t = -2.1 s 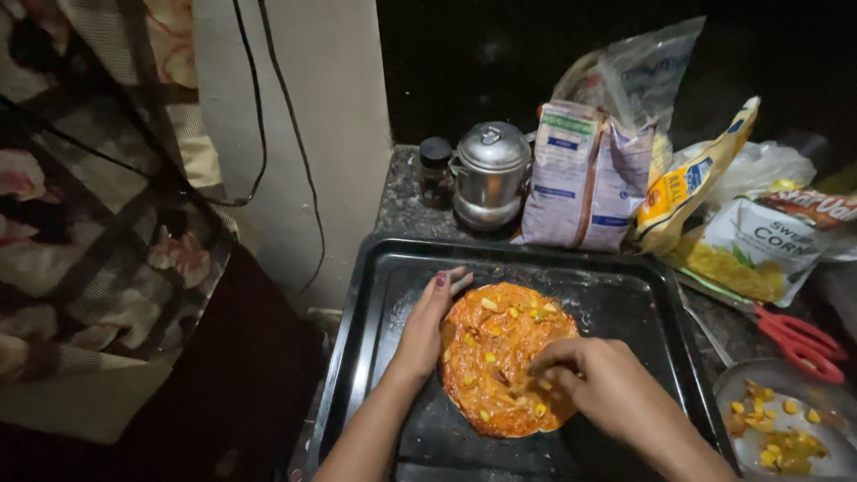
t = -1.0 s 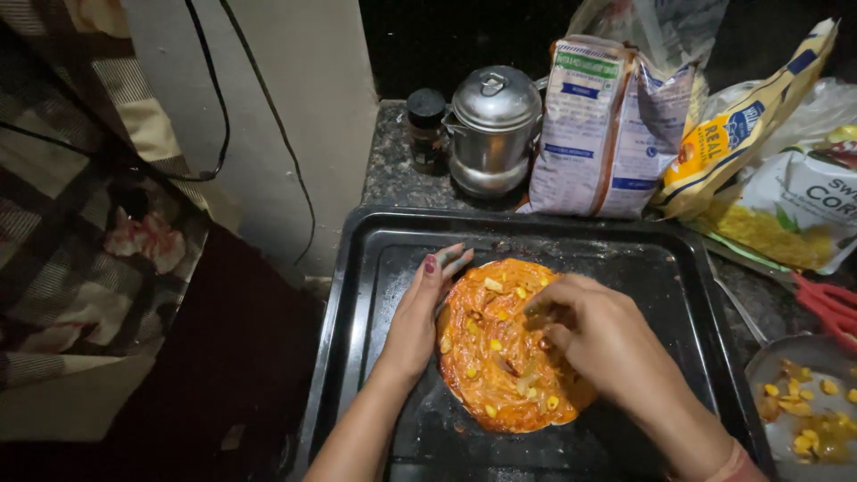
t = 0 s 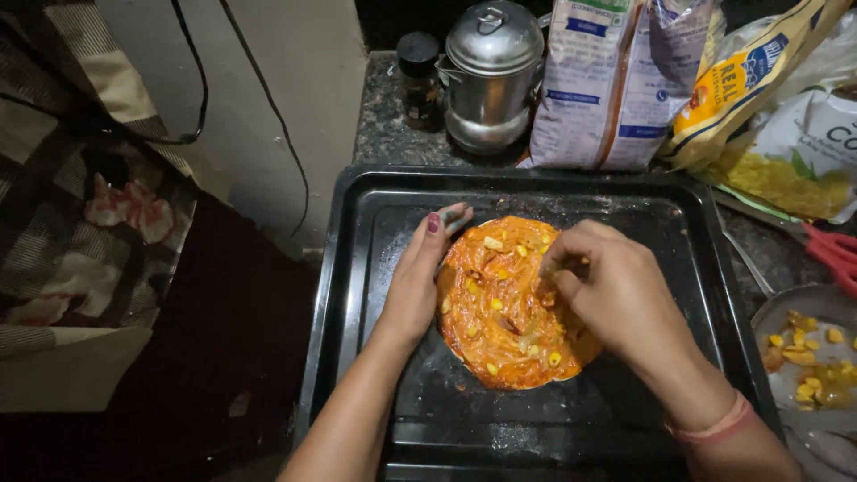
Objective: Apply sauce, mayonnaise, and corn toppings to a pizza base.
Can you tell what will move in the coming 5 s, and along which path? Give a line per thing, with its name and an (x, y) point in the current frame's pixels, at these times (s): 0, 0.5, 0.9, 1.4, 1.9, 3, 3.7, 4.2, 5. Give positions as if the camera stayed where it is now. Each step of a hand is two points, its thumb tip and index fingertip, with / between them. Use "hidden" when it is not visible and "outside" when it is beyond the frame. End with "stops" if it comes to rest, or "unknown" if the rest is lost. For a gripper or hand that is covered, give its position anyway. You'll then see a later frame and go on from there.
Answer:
handful of corn and vegetable topping: (810, 366) (810, 366) (810, 366) (810, 366) outside (844, 397) (790, 340) (741, 287) (517, 326)
left hand: (430, 219)/(463, 208) (437, 216)/(466, 209) (553, 221)/(552, 192) (817, 355)/(819, 324) (841, 389)/(838, 355) (838, 374)/(828, 344) outside (687, 208)/(685, 239) (418, 271)/(458, 248)
right hand: (557, 271)/(552, 259) (575, 283)/(560, 270) (595, 280)/(584, 243) (826, 373)/(843, 331) (836, 406)/outside (823, 434)/(839, 361) (833, 375)/(829, 368) (719, 300)/(694, 289) (509, 346)/(493, 333)

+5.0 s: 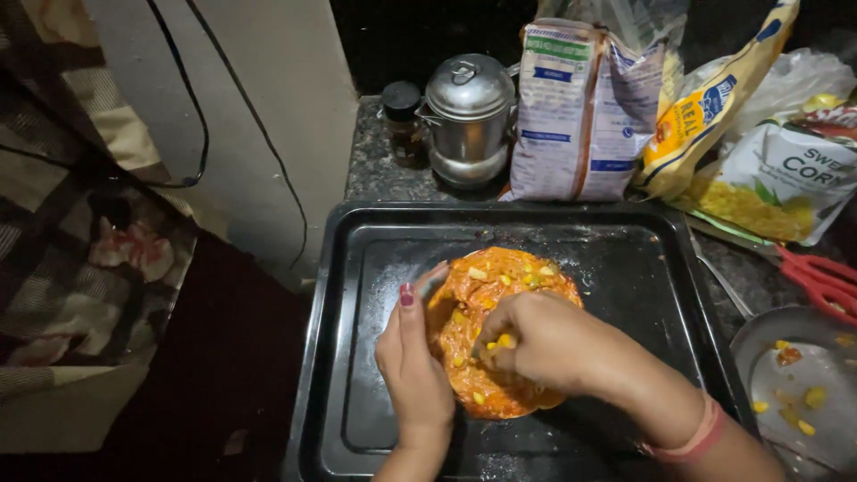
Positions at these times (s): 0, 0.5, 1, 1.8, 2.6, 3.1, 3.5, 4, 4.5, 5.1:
handful of corn and vegetable topping: (501, 344) (468, 353) (455, 291) (514, 289) (460, 277) (478, 270) (540, 280) (544, 285) (585, 324) hidden
left hand: (405, 292)/(444, 272) (396, 290)/(430, 269) (399, 278)/(440, 261) (422, 253)/(463, 253) (422, 243)/(465, 240) (422, 247)/(469, 248) (435, 232)/(470, 244) (454, 230)/(484, 247) (471, 241)/(498, 254) (461, 249)/(493, 257)
right hand: (495, 364)/(480, 352) (490, 341)/(473, 326) (462, 301)/(447, 282) (523, 309)/(505, 298) (468, 281)/(455, 274) (493, 266)/(484, 258) (550, 276)/(543, 266) (557, 275)/(545, 267) (580, 310)/(576, 306) (543, 355)/(512, 349)

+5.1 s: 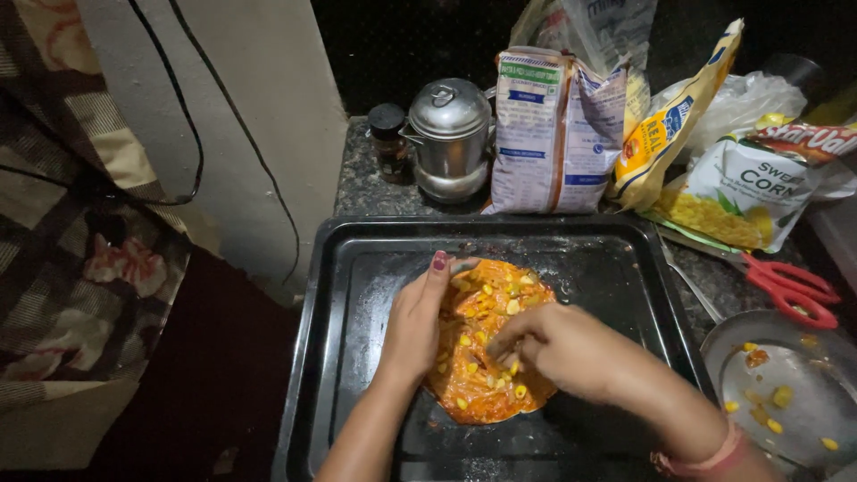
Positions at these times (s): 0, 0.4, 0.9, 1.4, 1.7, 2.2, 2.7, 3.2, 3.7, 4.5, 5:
left hand: (440, 257)/(473, 265) (428, 262)/(463, 267) (444, 259)/(480, 266) (501, 255)/(533, 262) (538, 260)/(565, 267) (656, 282)/(692, 291) (675, 297)/(695, 302) (683, 301)/(707, 312) (683, 304)/(707, 313) (674, 301)/(699, 311) (607, 280)/(638, 287)
right hand: (522, 357)/(493, 352) (486, 369)/(478, 358) (520, 354)/(484, 347) (541, 310)/(541, 306) (749, 327)/(746, 317) (803, 350)/(808, 339) (785, 430)/(780, 392) (781, 433)/(774, 400) (763, 456)/(761, 386) (727, 417)/(730, 386) (753, 380)/(754, 365)

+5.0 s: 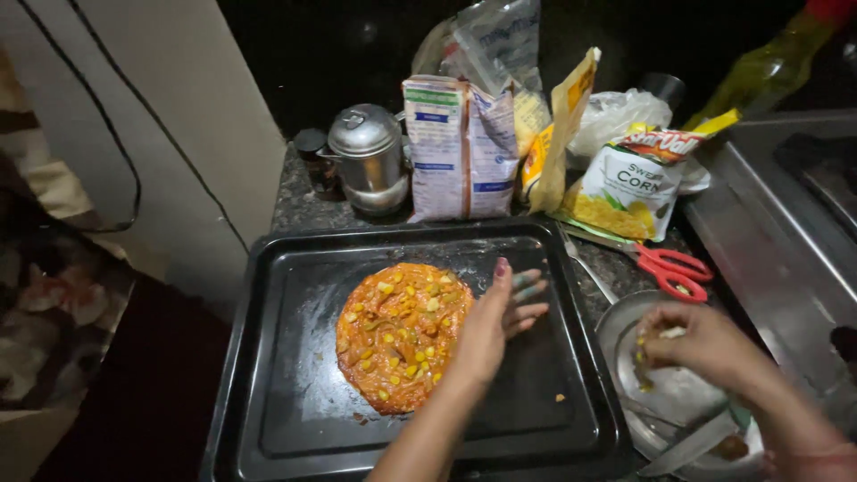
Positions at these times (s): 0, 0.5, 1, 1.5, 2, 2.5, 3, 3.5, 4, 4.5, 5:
small pinch of corn and vegetable bits: (643, 356) (448, 307) (379, 295) hidden hidden hidden hidden hidden hidden hidden hidden
left hand: (498, 269)/(536, 276) (286, 271)/(339, 265) (302, 288)/(346, 279) (305, 286)/(354, 283) (310, 287)/(356, 285) (306, 288)/(353, 286) (309, 290)/(355, 286) stops
right hand: (643, 352)/(645, 340) (455, 326)/(448, 312) (388, 299)/(389, 288) (366, 317)/(360, 310) (394, 340)/(384, 335) (392, 348)/(381, 344) (399, 355)/(397, 352) (420, 383)/(413, 380) (481, 339)/(478, 334) (413, 338)/(418, 314) (409, 308)/(408, 297)

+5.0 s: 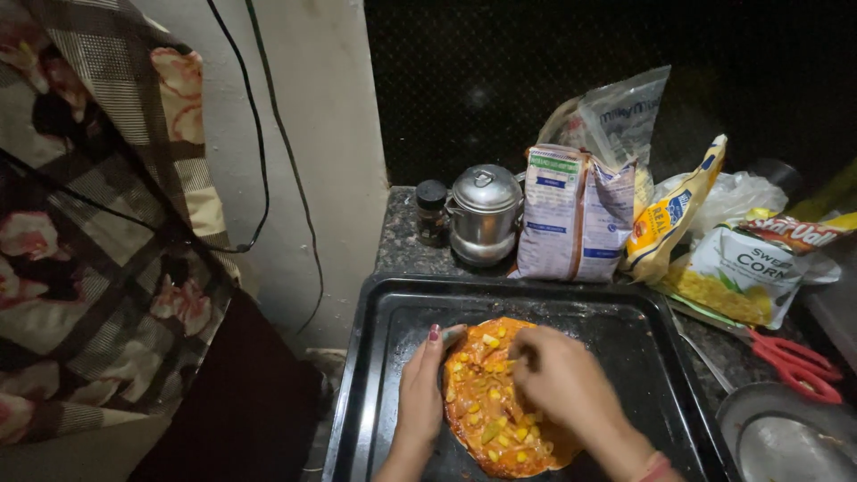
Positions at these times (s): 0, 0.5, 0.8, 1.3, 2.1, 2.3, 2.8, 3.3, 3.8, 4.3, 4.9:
left hand: (431, 334)/(464, 333) (439, 306)/(465, 306) (444, 299)/(475, 302) (464, 290)/(491, 299) (495, 337)/(489, 309) (494, 330)/(490, 308) (484, 314)/(486, 299) (503, 326)/(494, 301) (594, 286)/(576, 278) outside outside
right hand: (519, 364)/(516, 353) (539, 336)/(540, 328) (514, 321)/(507, 322) (521, 323)/(518, 309) (553, 373)/(543, 355) (562, 379)/(542, 359) (564, 363)/(558, 357) (555, 368)/(536, 344) (622, 364)/(621, 329) outside outside

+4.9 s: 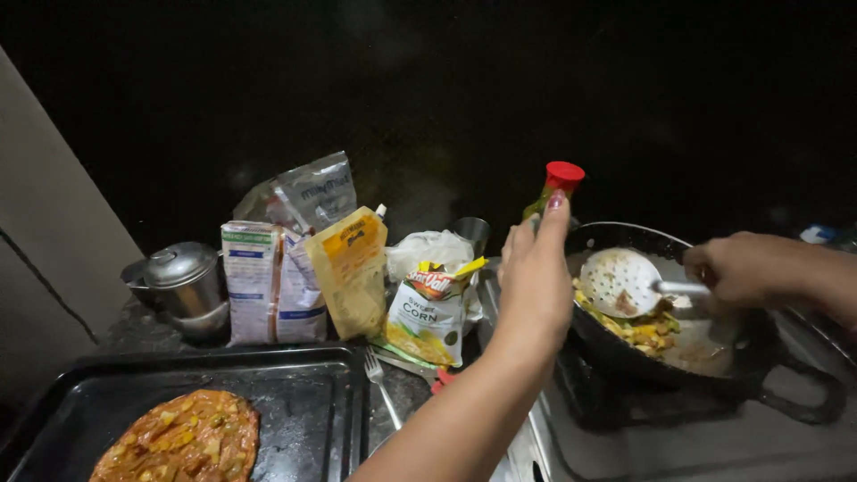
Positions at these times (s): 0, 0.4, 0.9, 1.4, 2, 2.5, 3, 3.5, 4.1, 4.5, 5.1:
slotted steel spoon: (632, 284) (688, 275) (641, 318) (696, 316) (624, 310) (663, 280) (538, 336) (467, 437) (440, 440) (546, 344) (627, 271)
scoop of sauteed corn and vegetables: (637, 329) (637, 329) (637, 329) (634, 332) (587, 314) (615, 273) (485, 353) (424, 474) outside outside hidden
left hand: (550, 205)/(547, 217) (517, 209)/(527, 220) (514, 220)/(527, 231) (516, 219)/(523, 233) (521, 236)/(536, 247) (506, 239)/(522, 250) (383, 297)/(406, 288) (334, 382)/(375, 382) (328, 366)/(371, 361) (338, 295)/(379, 282) (495, 274)/(534, 304)
right hand: (712, 310)/(708, 285) (763, 258)/(739, 244) (719, 302)/(686, 294) (766, 291)/(753, 283) (695, 310)/(678, 300) (722, 282)/(710, 274) (637, 333)/(619, 320) (540, 432)/(529, 417) (528, 438)/(512, 416) (673, 335)/(654, 316) (713, 274)/(693, 257)

